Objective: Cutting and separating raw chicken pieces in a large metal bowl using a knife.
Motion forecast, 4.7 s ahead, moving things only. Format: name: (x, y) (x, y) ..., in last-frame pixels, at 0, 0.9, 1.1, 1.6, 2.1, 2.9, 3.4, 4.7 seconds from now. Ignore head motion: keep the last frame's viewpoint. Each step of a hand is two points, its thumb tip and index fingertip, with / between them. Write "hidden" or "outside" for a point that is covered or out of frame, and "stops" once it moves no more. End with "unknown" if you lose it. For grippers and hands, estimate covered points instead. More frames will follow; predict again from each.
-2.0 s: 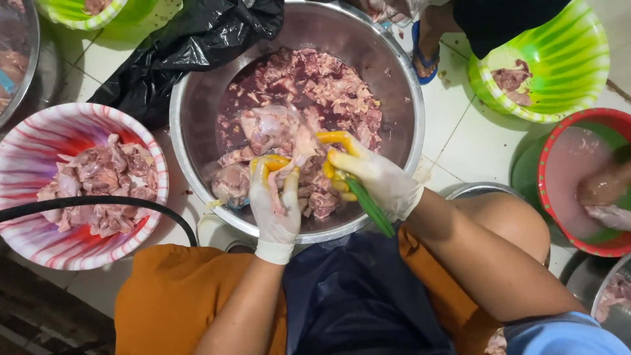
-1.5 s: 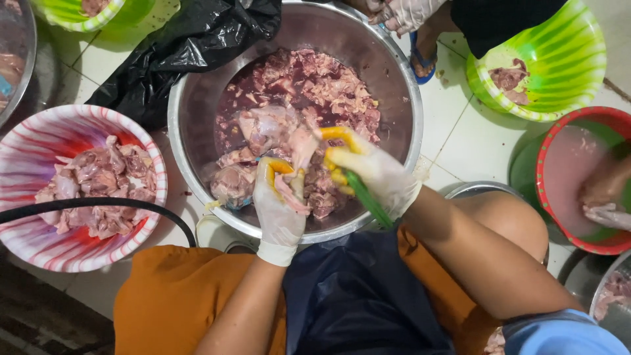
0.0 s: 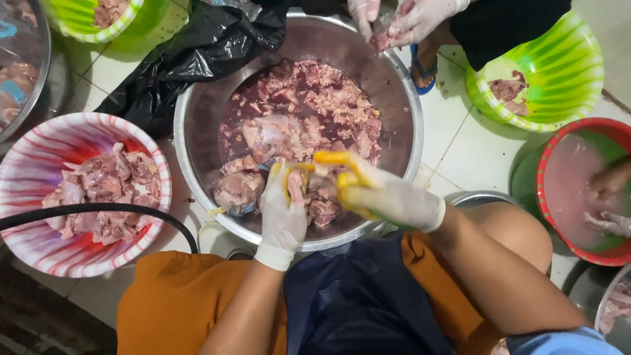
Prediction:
green-handled knife: (340, 182) (319, 197) (313, 194) (313, 188) (315, 187) (370, 179) (376, 168) (350, 204)
raw chicken piece with loose skin: (298, 184) (306, 180) (309, 185) (311, 193) (331, 187) (368, 168) (382, 154) (316, 209)
left hand: (299, 169)/(305, 169) (310, 188)/(305, 173) (307, 185)/(298, 174) (309, 188)/(295, 180) (333, 182)/(323, 178) (351, 182)/(339, 156) (362, 169)/(363, 148) (312, 216)/(321, 214)
right hand: (343, 194)/(323, 162) (310, 215)/(307, 179) (312, 209)/(305, 177) (314, 206)/(307, 177) (314, 202)/(302, 170) (367, 178)/(355, 162) (375, 169)/(361, 145) (330, 192)/(320, 165)

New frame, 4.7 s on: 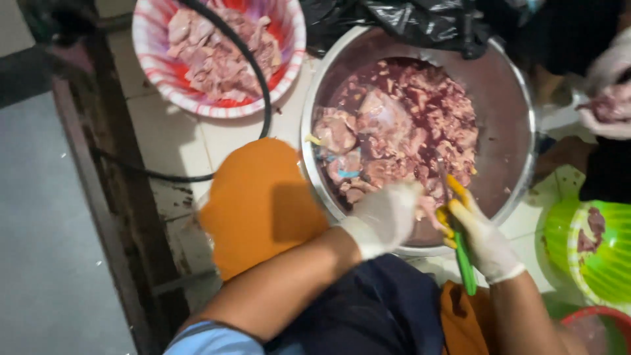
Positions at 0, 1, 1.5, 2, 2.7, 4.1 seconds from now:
green-handled knife: (455, 225) (454, 217) (449, 218) (466, 210) (474, 223) (493, 205)
plump raw chicken piece: hidden (387, 173) (387, 173) (386, 172) (441, 166) (470, 164)
left hand: (419, 208)/(424, 212) (364, 116)/(362, 108) (361, 192)/(366, 181) (379, 182)/(375, 173) (455, 163)/(436, 143) (437, 162)/(439, 164)
right hand: (453, 203)/(451, 176) (447, 224)/(456, 229) (445, 219)/(448, 216) (460, 216)/(466, 208) (478, 203)/(476, 172) (487, 196)/(505, 163)

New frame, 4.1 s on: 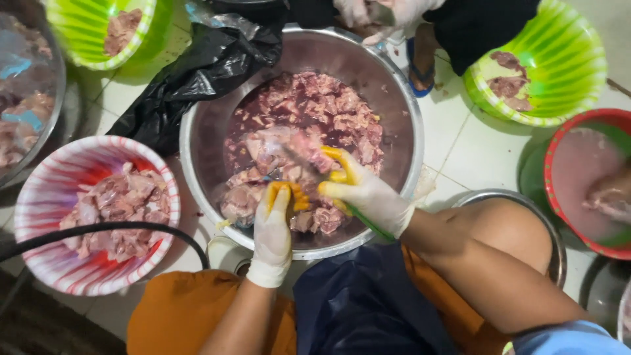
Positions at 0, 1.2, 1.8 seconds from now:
green-handled knife: (333, 189) (340, 202) (337, 211)
plump raw chicken piece: (308, 163) (291, 182) (292, 181)
left hand: (280, 188)/(286, 185) (286, 185)/(281, 171) (281, 187)/(299, 175)
right hand: (318, 191)/(315, 151) (323, 193)/(307, 170) (318, 202)/(306, 171)

